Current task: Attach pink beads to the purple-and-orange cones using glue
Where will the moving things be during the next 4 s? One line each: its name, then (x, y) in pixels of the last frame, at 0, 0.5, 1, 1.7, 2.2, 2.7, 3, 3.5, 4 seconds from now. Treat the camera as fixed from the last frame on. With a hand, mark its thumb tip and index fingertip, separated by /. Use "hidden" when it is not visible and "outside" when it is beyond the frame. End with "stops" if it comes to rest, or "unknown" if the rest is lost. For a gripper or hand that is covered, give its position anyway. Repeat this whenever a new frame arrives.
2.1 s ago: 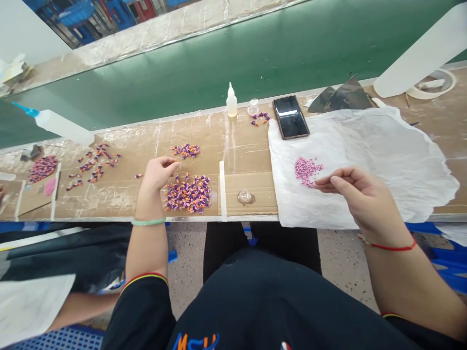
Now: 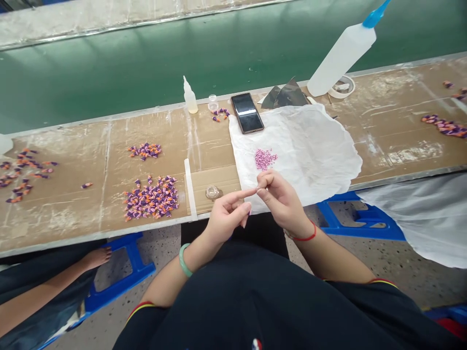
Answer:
purple-and-orange cone: (235, 214) (246, 212) hidden hidden (205, 213) (202, 213) (199, 210) (201, 218) (204, 218)
tiny pink bead: (257, 190) (249, 200) (241, 199) hidden hidden hidden hidden (207, 217) (209, 219)
left hand: (253, 203)/(257, 190) (251, 202)/(248, 204) (245, 200)/(239, 206) (240, 207)/(233, 212) (205, 213)/(203, 215) (206, 214)/(201, 216) (201, 213)/(196, 214) (204, 224)/(199, 221) (206, 225)/(201, 222)
right hand: (259, 189)/(262, 194) (253, 198)/(253, 204) (244, 200)/(243, 200) (246, 208)/(252, 214) (221, 187)/(225, 193) (219, 190)/(223, 192) (208, 194)/(214, 199) (206, 217)/(214, 221) (211, 217)/(214, 224)

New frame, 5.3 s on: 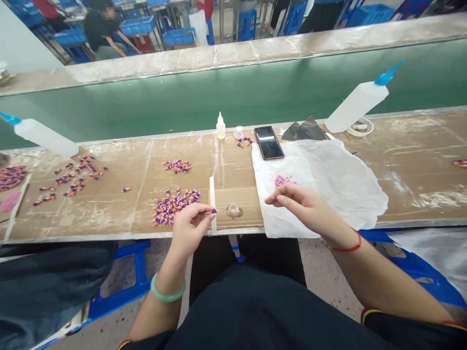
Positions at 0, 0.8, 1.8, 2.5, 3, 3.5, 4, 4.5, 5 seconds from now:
purple-and-orange cone: hidden (175, 171) (230, 214) (261, 229) (263, 233) (265, 237) (246, 233) (230, 229) (216, 226)
left hand: (215, 214)/(214, 214) (173, 178)/(175, 173) (233, 212)/(225, 210) (268, 221)/(263, 229) (269, 222)/(266, 230) (277, 226)/(267, 234) (267, 229)/(264, 238) (245, 221)/(241, 224) (220, 229)/(215, 229)
right hand: (274, 198)/(275, 204) (290, 194)/(290, 201) (298, 202)/(297, 204) (289, 206)/(289, 212) (277, 218)/(274, 228) (276, 226)/(276, 235) (274, 227)/(276, 233) (268, 223)/(272, 229) (237, 206)/(243, 209)

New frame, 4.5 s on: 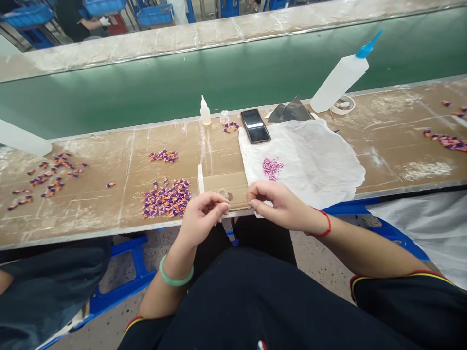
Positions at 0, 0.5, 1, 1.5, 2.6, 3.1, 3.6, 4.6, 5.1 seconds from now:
purple-and-orange cone: (218, 214) (205, 213) (201, 208) (209, 214) (219, 215) (181, 198) hidden hidden hidden
purple-and-orange cone: hidden hidden hidden hidden hidden hidden (151, 158) (173, 166) (226, 197)
left hand: (230, 203)/(227, 207) (208, 215)/(203, 216) (203, 211)/(199, 212) (212, 220)/(206, 220) (222, 220)/(214, 220) (184, 197)/(183, 197) (148, 164)/(149, 163) (175, 161)/(172, 167) (230, 196)/(220, 198)
right hand: (252, 203)/(256, 208) (225, 192)/(231, 194) (218, 196)/(224, 197) (213, 216)/(220, 217) (228, 214)/(227, 222) (257, 178)/(257, 184) unknown

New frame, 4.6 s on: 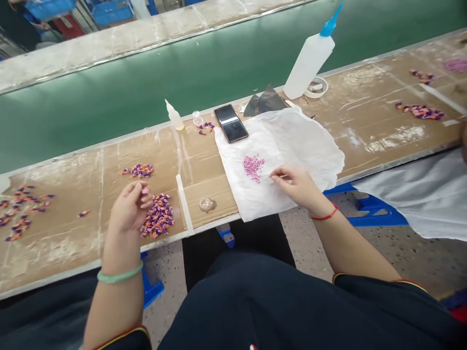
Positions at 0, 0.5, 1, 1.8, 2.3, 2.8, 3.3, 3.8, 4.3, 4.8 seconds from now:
purple-and-orange cone: (144, 187) (202, 215) (212, 227) (243, 218) (242, 223) (237, 226) (232, 229) (227, 232) (211, 228) (198, 223)
tiny pink bead: hidden hidden hidden (248, 197) (243, 210) (229, 213) hidden hidden hidden hidden
left hand: (145, 181)/(143, 187) (204, 216)/(198, 215) (214, 227)/(207, 227) (247, 209)/(249, 199) (243, 215)/(241, 218) (231, 214)/(228, 224) (236, 222)/(229, 228) (235, 222)/(225, 231) (223, 222)/(223, 232) (200, 218)/(198, 222)
right hand: (272, 178)/(271, 180) (261, 183)/(261, 185) (261, 183)/(261, 187) (249, 197)/(254, 203) (248, 206)/(241, 214) (233, 212)/(235, 216) (240, 219)/(244, 227) (236, 224)/(235, 231) (230, 223)/(234, 228) (226, 209)/(229, 211)

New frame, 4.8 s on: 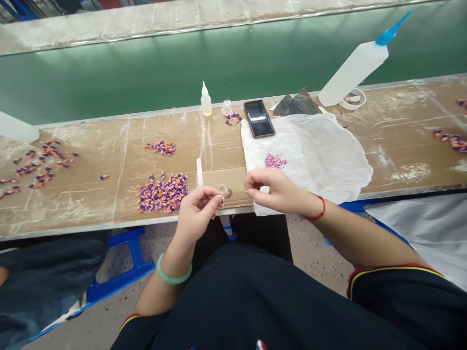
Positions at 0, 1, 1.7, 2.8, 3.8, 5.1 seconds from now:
purple-and-orange cone: (222, 202) (204, 201) (216, 208) (219, 206) hidden hidden
purple-and-orange cone: hidden hidden hidden hidden (159, 149) (210, 200)
left hand: (226, 197)/(221, 201) (209, 204)/(205, 203) (218, 214)/(211, 210) (222, 213)/(215, 209) (158, 154)/(159, 152) (213, 200)/(207, 202)
right hand: (250, 194)/(254, 197) (226, 189)/(233, 188) (223, 209)/(226, 212) (224, 209)/(230, 213) (268, 172)/(266, 179) (278, 182)/(277, 186)

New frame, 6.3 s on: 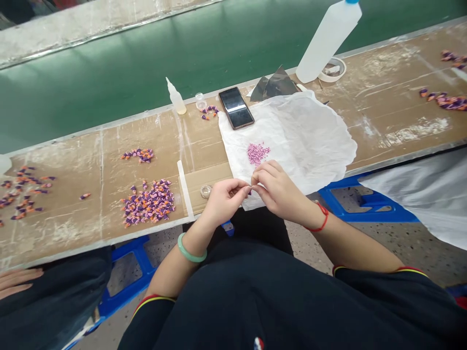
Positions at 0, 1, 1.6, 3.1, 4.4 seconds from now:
purple-and-orange cone: hidden (249, 207) hidden (192, 212) (191, 220)
tiny pink bead: (252, 187) hidden (247, 202) hidden (196, 219)
left hand: (250, 188)/(250, 196) (251, 202)/(245, 211) (242, 203)/(242, 213) (196, 212)/(192, 215) (190, 228)/(188, 221)
right hand: (255, 184)/(255, 192) (253, 198)/(259, 207) (251, 201)/(255, 206) (208, 192)/(214, 191) (201, 217)/(204, 222)

